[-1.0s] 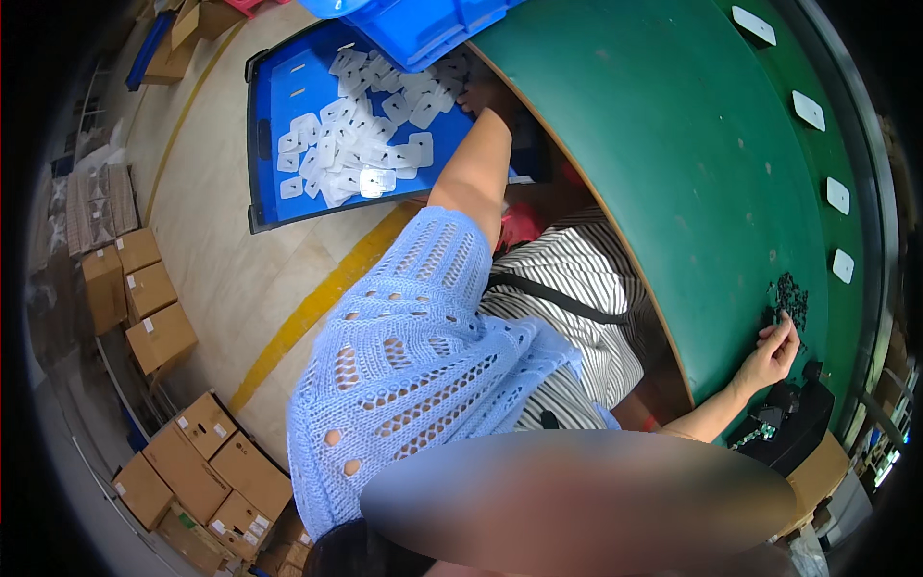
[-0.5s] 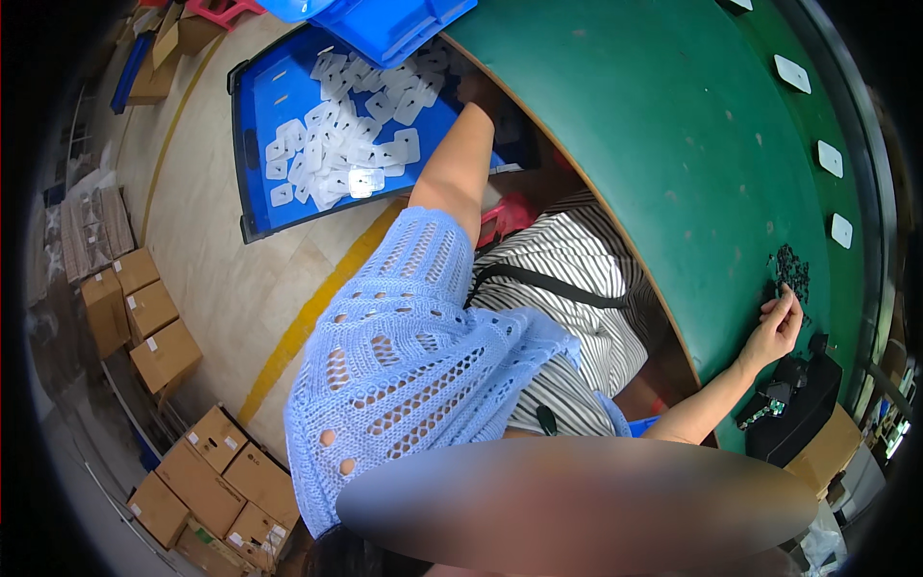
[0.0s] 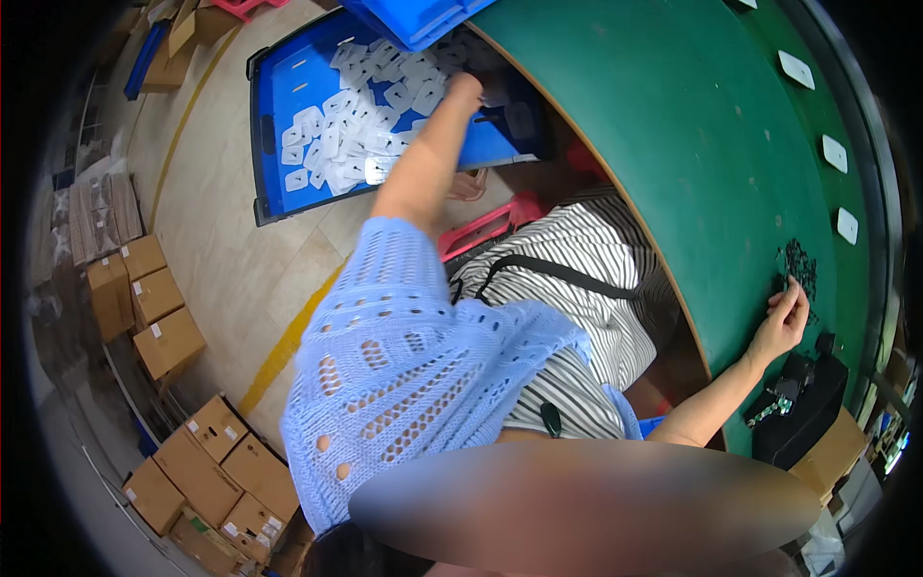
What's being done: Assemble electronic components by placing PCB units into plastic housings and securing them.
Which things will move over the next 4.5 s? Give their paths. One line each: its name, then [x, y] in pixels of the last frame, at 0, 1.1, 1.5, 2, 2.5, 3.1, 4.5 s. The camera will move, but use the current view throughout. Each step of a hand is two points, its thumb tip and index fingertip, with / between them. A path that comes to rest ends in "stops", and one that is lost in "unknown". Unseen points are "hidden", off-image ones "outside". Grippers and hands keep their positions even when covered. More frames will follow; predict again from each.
white plastic cover plate: hidden [723, 157] [736, 169] [720, 262] [721, 281] [706, 280] hidden
white plastic cover plate: hidden [721, 138] [731, 153] [746, 174] stops
black plastic housing with PCB: hidden [797, 353] [761, 341] [762, 347] [759, 329] [734, 295] hidden
left hand: [488, 55]/[496, 56] [733, 116]/[729, 99] [735, 193]/[765, 178] [714, 264]/[752, 269] [720, 275]/[752, 274] [712, 252]/[739, 278] [850, 229]/[843, 215]
right hand: [793, 288]/[792, 278] [794, 341]/[810, 352] [755, 339]/[780, 337] [755, 356]/[775, 347] [753, 339]/[771, 332] [726, 306]/[743, 291] [806, 335]/[821, 341]

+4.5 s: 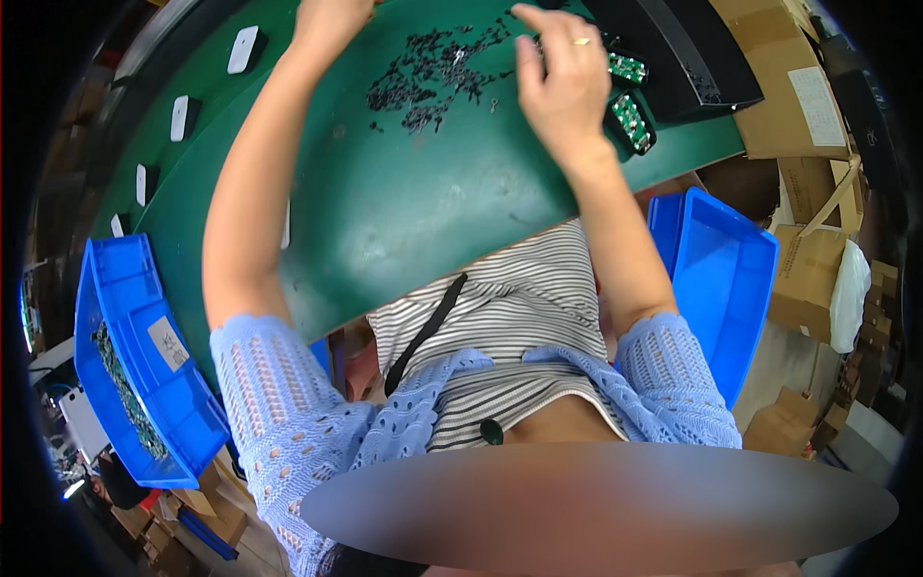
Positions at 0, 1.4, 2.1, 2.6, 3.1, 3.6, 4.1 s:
white plastic cover plate: [286, 224] [420, 218] [448, 208] hidden hidden hidden hidden
black plastic housing with PCB: hidden [552, 184] [561, 154] [443, 199] [436, 206] [443, 190] hidden
left hand: outside [426, 219]/[418, 174] [446, 204]/[447, 163] [402, 206]/[430, 172] [393, 228]/[423, 190] [423, 204]/[423, 164] outside
right hand: [515, 41]/[521, 14] [550, 204]/[547, 192] [556, 160]/[562, 134] [472, 205]/[455, 185] [465, 217]/[446, 200] [461, 173]/[445, 154] [620, 148]/[621, 132]

